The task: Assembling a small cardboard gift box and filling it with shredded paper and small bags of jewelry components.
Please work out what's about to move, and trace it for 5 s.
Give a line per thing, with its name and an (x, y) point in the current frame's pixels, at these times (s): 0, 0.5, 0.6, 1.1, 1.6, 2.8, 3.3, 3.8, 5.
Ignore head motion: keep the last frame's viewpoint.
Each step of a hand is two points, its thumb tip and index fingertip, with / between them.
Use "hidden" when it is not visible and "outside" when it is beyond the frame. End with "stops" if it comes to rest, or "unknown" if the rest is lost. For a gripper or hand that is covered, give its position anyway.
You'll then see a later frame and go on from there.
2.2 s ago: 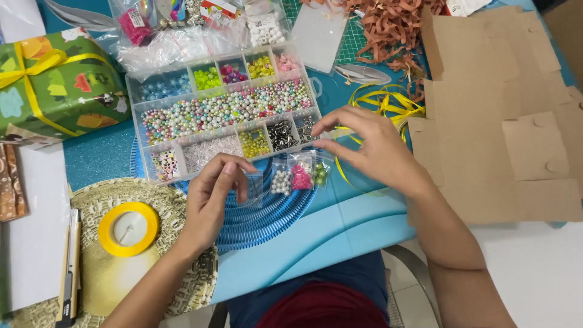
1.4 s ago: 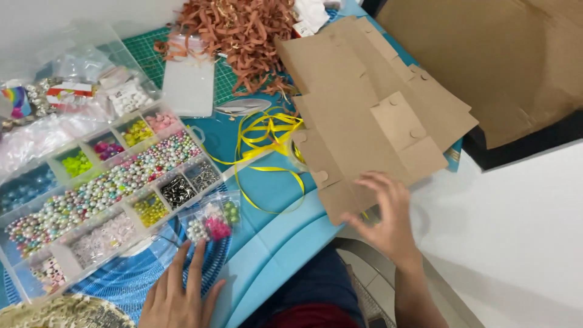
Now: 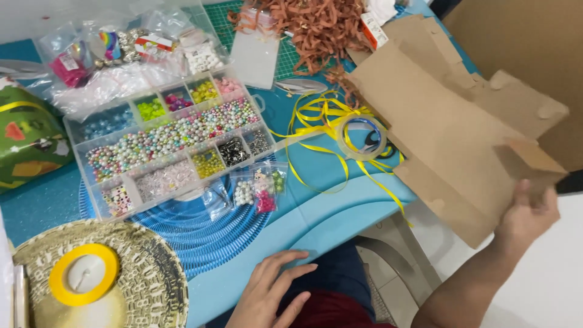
brown cardboard folding gift box: (442, 146) (449, 54) (394, 73) (207, 236) (204, 246) stops
left hand: (309, 290)/(316, 265) (288, 312)/(309, 255) (220, 299)/(281, 231) outside outside/(289, 278) (257, 251)/(248, 250) (296, 262)/(300, 237) (304, 257)/(308, 241) (300, 258)/(301, 238)
right hand: (525, 179)/(528, 176) (513, 114)/(522, 114) (488, 104)/(497, 109) (332, 167)/(331, 155) (323, 178)/(332, 151) (330, 223)/(332, 194) (321, 220)/(333, 190) (321, 223)/(312, 205) (313, 298)/(313, 245)

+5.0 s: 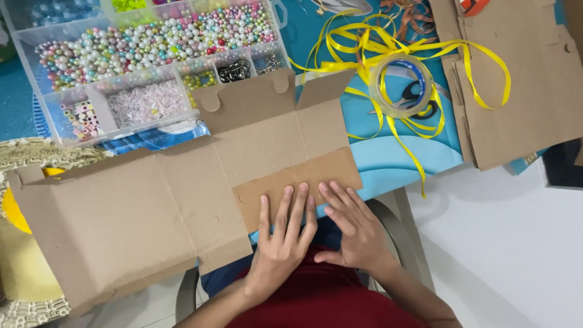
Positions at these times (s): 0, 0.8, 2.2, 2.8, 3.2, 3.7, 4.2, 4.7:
brown cardboard folding gift box: (199, 191) (203, 194) (213, 186) (211, 190) stops
left hand: (305, 219)/(310, 197) (242, 224)/(228, 229) (207, 298)/(200, 293) (184, 277)/(184, 251) (160, 297)/(144, 260) (70, 303)/(89, 292) (92, 285)/(48, 269) (112, 279)/(80, 243)
right hand: (313, 262)/(324, 208) (303, 214)/(314, 213) (262, 262)/(243, 233) (262, 259)/(242, 233) (263, 258)/(244, 233) (264, 257)/(243, 236) stops

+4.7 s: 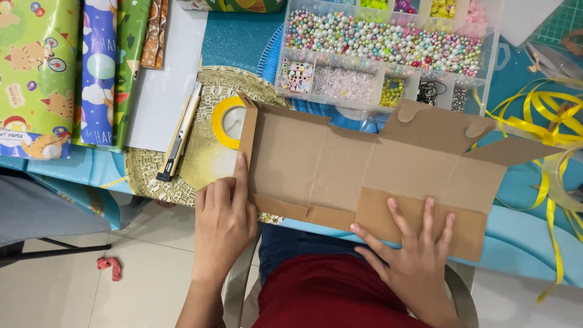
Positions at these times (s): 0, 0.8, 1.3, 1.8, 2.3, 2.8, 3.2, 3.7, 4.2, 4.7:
brown cardboard folding gift box: (346, 171) (345, 170) (348, 172) (350, 173) (352, 172) (346, 173) (344, 175) (348, 179) (339, 180) (338, 180)
left hand: (241, 198)/(242, 158) (244, 141)/(240, 115) (239, 157)/(271, 121) (252, 148)/(270, 119) (379, 179)/(379, 122) (371, 186)/(365, 143) (399, 252)/(415, 224) (400, 242)/(424, 224) (398, 237)/(424, 223) (400, 243)/(413, 223)
right hand: (352, 249)/(353, 224) (352, 248)/(354, 225) (354, 248)/(354, 224) (356, 248)/(355, 224) (356, 246)/(358, 224) (355, 245)/(360, 224) (399, 252)/(403, 226) (485, 156)/(506, 108) (439, 215)/(457, 174) (398, 212)/(407, 176)

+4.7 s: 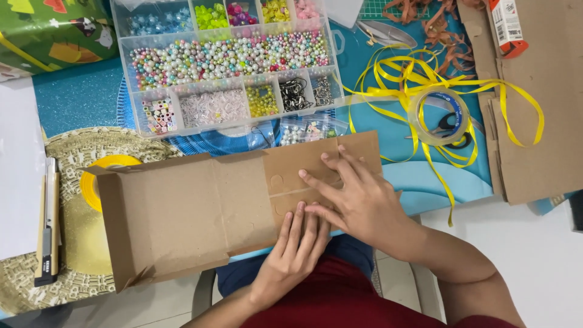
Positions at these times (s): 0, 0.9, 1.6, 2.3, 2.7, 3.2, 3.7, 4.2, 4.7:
left hand: (321, 236)/(325, 212) (320, 249)/(328, 245) (327, 253)/(317, 243) (334, 255)/(339, 234) (337, 250)/(342, 234) (338, 243)/(351, 230) (341, 243)/(347, 229) (336, 243)/(349, 232) (343, 248)/(363, 236)
right hand: (309, 208)/(302, 174) (386, 214)/(392, 211) (375, 242)/(364, 236) (357, 242)/(358, 242) (359, 240)/(358, 253) (359, 236)/(359, 252) (360, 241)/(361, 252) (365, 232)/(364, 244) (367, 240)/(366, 245)

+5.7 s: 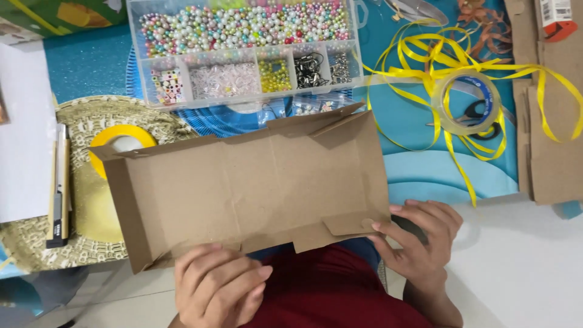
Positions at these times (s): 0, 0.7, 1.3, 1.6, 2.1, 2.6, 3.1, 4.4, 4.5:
brown cardboard folding gift box: (251, 187) (254, 182) (283, 178) (287, 174) (284, 175) (288, 175) stops
left hand: (261, 284)/(264, 270) (240, 234)/(233, 242) (294, 241)/(306, 234) (310, 238)/(308, 232) (308, 237)/(308, 230) (304, 240)/(315, 234) (307, 236)/(311, 230) (313, 239)/(306, 228) (313, 237)/(306, 231)
right hand: (370, 235)/(378, 223) (334, 234)/(333, 239) (328, 247)/(316, 242) (322, 250)/(314, 248) (325, 251)/(321, 259) (322, 244)/(322, 251) (323, 238)/(322, 249) (324, 239)/(329, 242) (323, 234)/(329, 230)

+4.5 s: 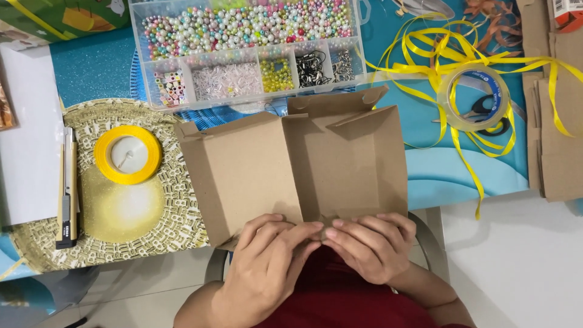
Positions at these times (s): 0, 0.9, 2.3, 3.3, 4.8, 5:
brown cardboard folding gift box: (294, 175) (309, 175) (320, 169) (320, 167) (340, 150) (337, 138)
left hand: (317, 237)/(309, 232) (219, 266)/(218, 256) (256, 278)/(265, 255) (256, 280)/(255, 272) (223, 216)/(224, 229) (223, 191)/(228, 201)
right hand: (327, 234)/(332, 230) (339, 234)/(338, 229) (279, 266)/(285, 287) (266, 270)/(273, 258) (357, 116)/(336, 88) (363, 65)/(329, 45)

